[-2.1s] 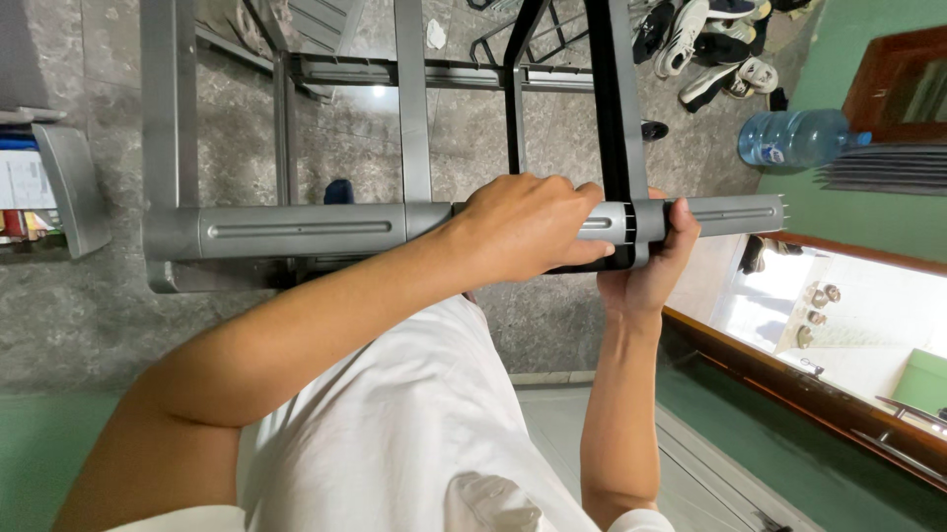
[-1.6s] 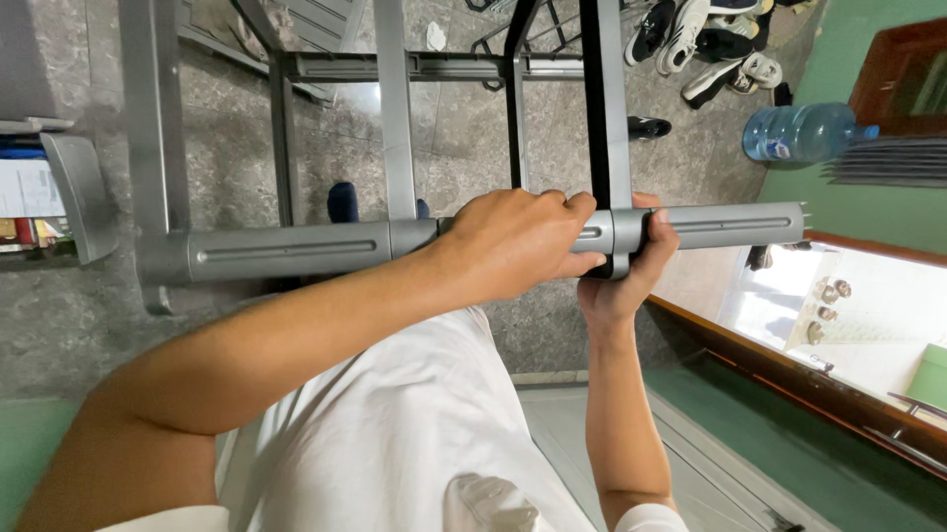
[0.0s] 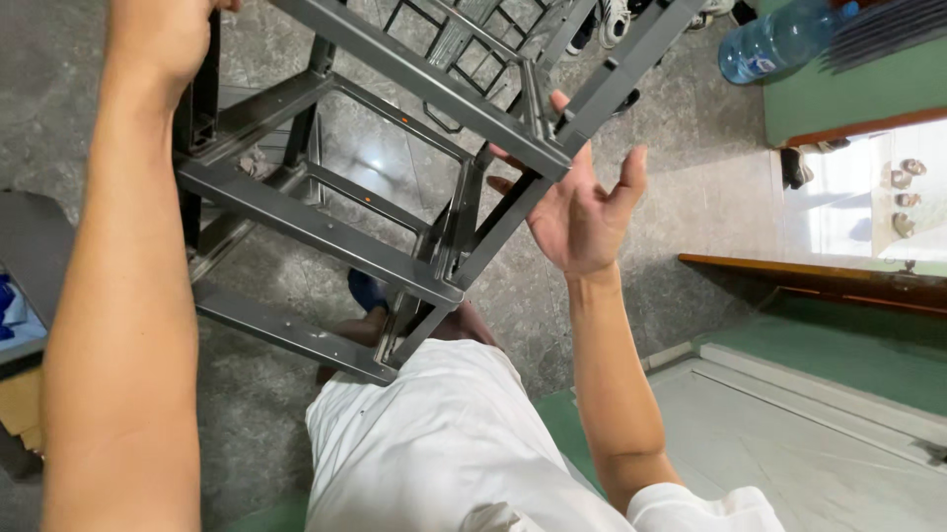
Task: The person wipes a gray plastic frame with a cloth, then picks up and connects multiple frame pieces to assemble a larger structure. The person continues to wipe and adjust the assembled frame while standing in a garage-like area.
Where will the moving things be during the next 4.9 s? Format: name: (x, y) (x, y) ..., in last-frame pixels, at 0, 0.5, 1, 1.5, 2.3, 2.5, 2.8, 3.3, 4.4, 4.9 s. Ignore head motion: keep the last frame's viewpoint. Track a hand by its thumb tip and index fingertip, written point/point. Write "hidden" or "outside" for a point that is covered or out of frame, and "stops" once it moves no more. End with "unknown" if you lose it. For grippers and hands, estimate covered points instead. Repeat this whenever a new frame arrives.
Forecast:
gray multi-tier plastic frame: (370, 185) (422, 120) (493, 132) (455, 172) (429, 197) (430, 187) (426, 194) (433, 192) (428, 204) (411, 194)
right hand: (632, 156)/(556, 95) (553, 190)/(568, 127) (545, 238)/(555, 215) (506, 236)/(512, 222) (493, 199)/(492, 202) (471, 189)/(478, 188) (469, 196)/(476, 197) (460, 256)/(462, 249) (505, 223)/(493, 223) (446, 220)/(445, 224)

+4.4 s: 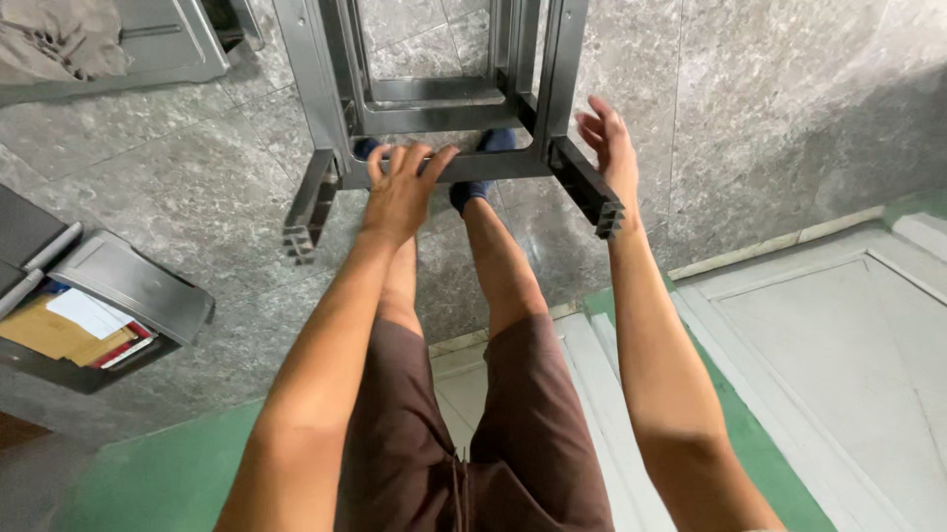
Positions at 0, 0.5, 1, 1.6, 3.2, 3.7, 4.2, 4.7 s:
gray multi-tier plastic frame: (441, 74) (392, 65) (372, 42) (414, 25) (381, 30) outside stops
gray cloth: (62, 37) (62, 37) (62, 37) (62, 37) (62, 37) (62, 37) outside outside
left hand: (422, 185)/(456, 149) (486, 245)/(496, 213) (465, 228)/(472, 223) (370, 253)/(346, 232) unknown
right hand: (617, 124)/(591, 110) (483, 105)/(485, 108) (581, 11)/outside (582, 171)/(584, 130) outside (111, 305)/(82, 268) outside outside

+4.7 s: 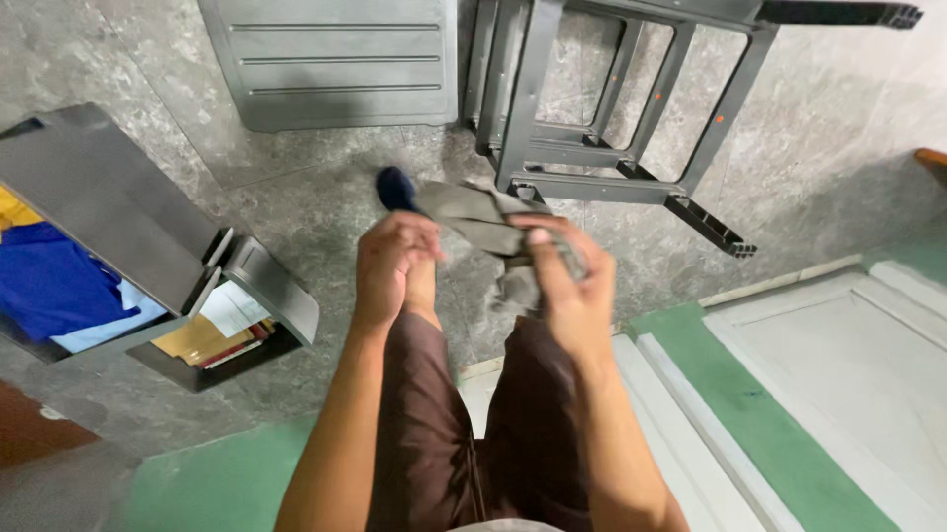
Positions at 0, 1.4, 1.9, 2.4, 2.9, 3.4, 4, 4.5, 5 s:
gray multi-tier plastic frame: (614, 103) (588, 130) (584, 117) (587, 121) (587, 124) (575, 130) (559, 147) (553, 145) (561, 131)
gray cloth: (496, 236) hidden (646, 46) (680, 99) (711, 148) (675, 266) (547, 226) (535, 226) (530, 204)
left hand: (419, 231)/(439, 225) (539, 43)/outside (544, 27)/outside (546, 30)/(536, 1) (540, 27)/(532, 16) (523, 122)/(475, 95) (475, 166)/(475, 172) (479, 165)/(467, 172) (486, 165)/(469, 171)

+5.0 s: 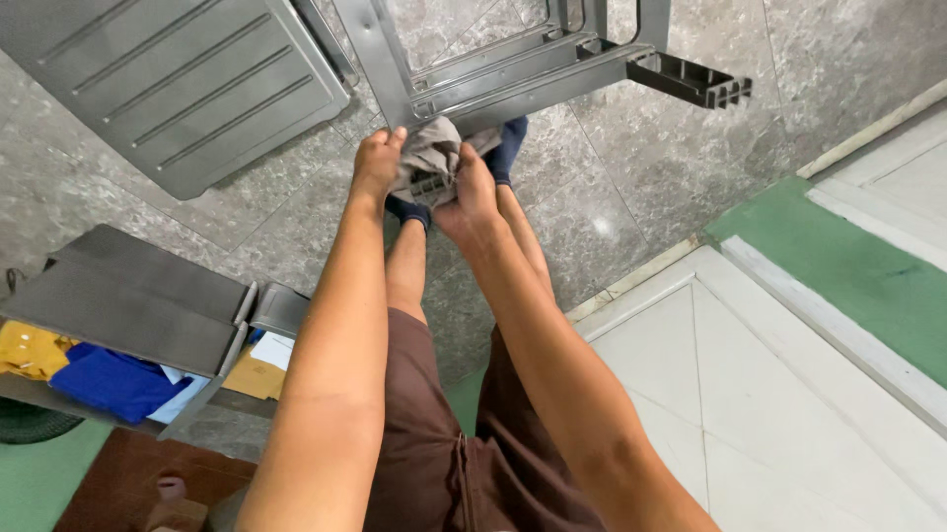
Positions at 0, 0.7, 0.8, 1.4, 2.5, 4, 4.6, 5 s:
gray multi-tier plastic frame: (496, 44) (418, 25) (414, 12) (414, 61) (432, 114) (465, 66) (464, 51) (543, 24)
gray cloth: (429, 160) (703, 91) (688, 56) (841, 10) outside outside outside (313, 106)
left hand: (403, 129)/(396, 142) (759, 67)/(748, 32) (767, 74)/(746, 46) (667, 172)/(650, 150) outside outside outside (199, 230)/(189, 209)
right hand: (459, 142)/(428, 135) (728, 92)/(698, 74) (710, 66)/(683, 65) outside outside outside outside (271, 51)/(253, 4)

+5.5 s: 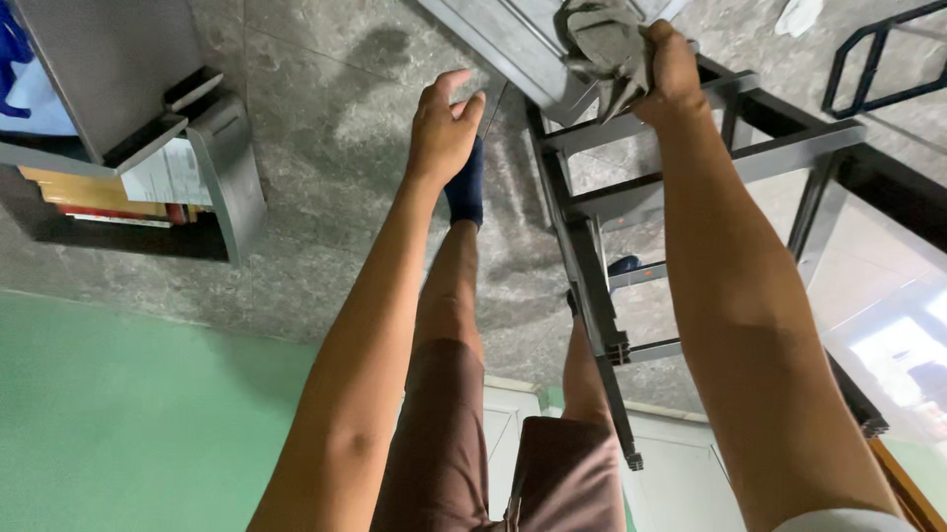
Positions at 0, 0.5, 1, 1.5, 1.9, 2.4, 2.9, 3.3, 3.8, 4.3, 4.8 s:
gray plastic frame section with ribbed top panel: (525, 41) (507, 1) hidden hidden hidden hidden hidden hidden hidden hidden hidden
gray cloth: (607, 52) outside hidden outside hidden hidden outside outside outside hidden hidden
left hand: (479, 100)/(463, 74) (478, 99)/outside outside/(394, 492) outside unknown
right hand: (646, 25)/(616, 18) outside unknown

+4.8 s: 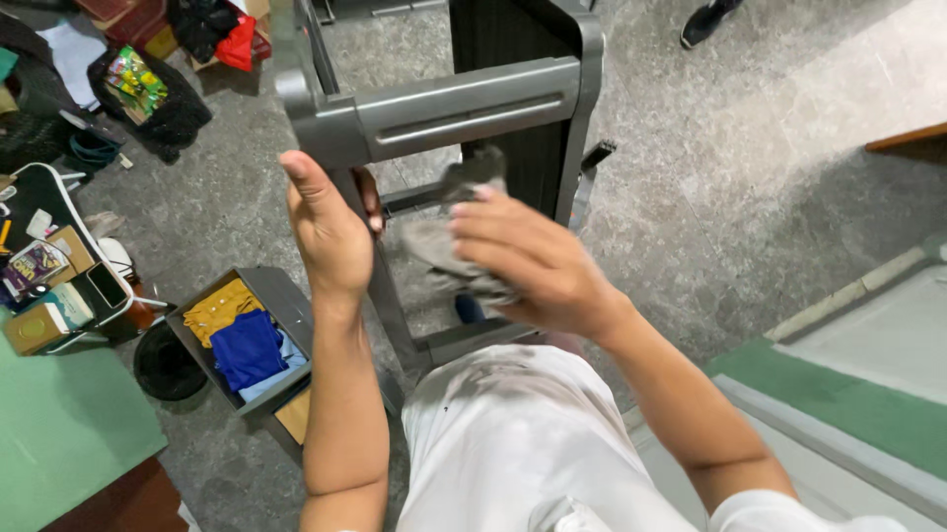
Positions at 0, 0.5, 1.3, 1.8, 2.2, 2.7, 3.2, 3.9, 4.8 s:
gray plastic frame section with ribbed top panel: (451, 155) (435, 167) (447, 132) (413, 147) (448, 171) (452, 183) (453, 156) (401, 185) (441, 144)
gray cloth: (459, 236) (496, 99) (491, 135) (575, 196) (611, 210) (574, 267) (447, 211) (516, 179) (472, 199)
left hand: (305, 169)/(366, 157) (360, 228)/(396, 184) (416, 240)/(417, 188) (419, 313)/(411, 248) (391, 372)/(404, 298) (288, 117)/(361, 138) (398, 243)/(422, 234) (389, 261)/(404, 268) (436, 325)/(429, 297)
right hand: (473, 280)/(465, 238) (475, 165)/(481, 123) (453, 206)/(457, 160) (607, 172)/(588, 163) (574, 176)/(573, 122) (554, 265)/(594, 211) (449, 216)/(449, 175) (504, 183)/(508, 181) (514, 105)/(458, 134)

